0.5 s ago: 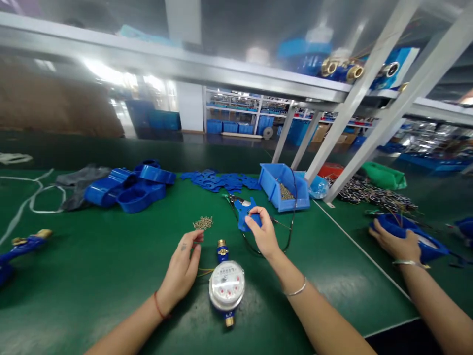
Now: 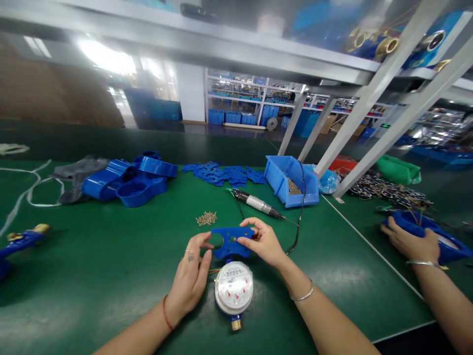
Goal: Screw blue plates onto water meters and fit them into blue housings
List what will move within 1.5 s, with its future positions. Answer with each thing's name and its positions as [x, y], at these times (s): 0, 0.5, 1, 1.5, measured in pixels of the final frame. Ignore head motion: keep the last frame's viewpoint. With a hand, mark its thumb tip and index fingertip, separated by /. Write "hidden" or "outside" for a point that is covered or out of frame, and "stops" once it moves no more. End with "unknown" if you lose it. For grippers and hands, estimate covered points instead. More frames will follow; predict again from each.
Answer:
left hand: [207, 251]/[209, 235] [219, 257]/[220, 240] [224, 256]/[219, 240] [194, 240]/[189, 221]
right hand: [237, 240]/[238, 227] [232, 242]/[230, 239] [231, 240]/[228, 240] [256, 213]/[262, 196]

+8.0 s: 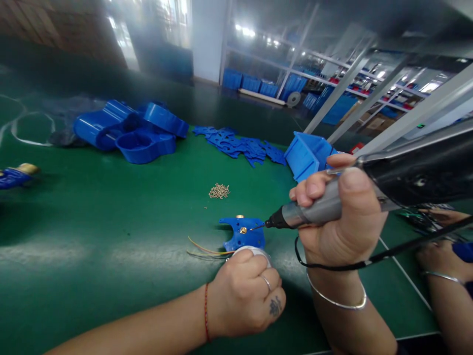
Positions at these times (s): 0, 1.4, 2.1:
silver and black electric screwdriver: [362, 189] [328, 192] [335, 188]
right hand: [345, 167]/[334, 162] [292, 188]/[294, 166] [277, 189]/[293, 177]

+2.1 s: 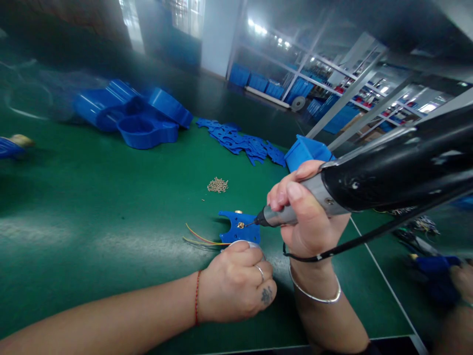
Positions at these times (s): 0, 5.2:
left hand: [274, 282]/[263, 290] [238, 201]/[238, 223]

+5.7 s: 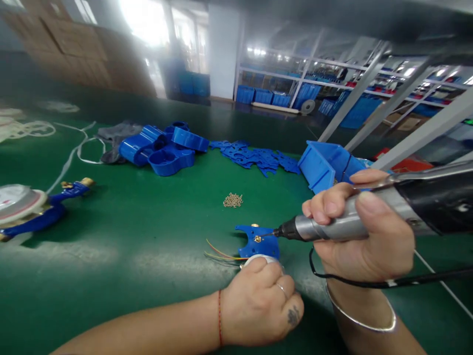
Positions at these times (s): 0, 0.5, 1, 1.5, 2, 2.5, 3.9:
silver and black electric screwdriver: [384, 209] [337, 197] [324, 196] [302, 189] [291, 186] [297, 186] [375, 169]
left hand: [303, 305]/[290, 307] [304, 305]/[291, 310] [305, 305]/[291, 309] [305, 307]/[291, 309] [304, 307]/[290, 309] [304, 305]/[289, 307] [222, 180]/[215, 164]
right hand: [360, 190]/[364, 178] [311, 183]/[317, 175] [301, 183]/[308, 175] [273, 178]/[281, 168] [261, 179]/[272, 176] [261, 183]/[272, 176] [348, 193]/[346, 184]

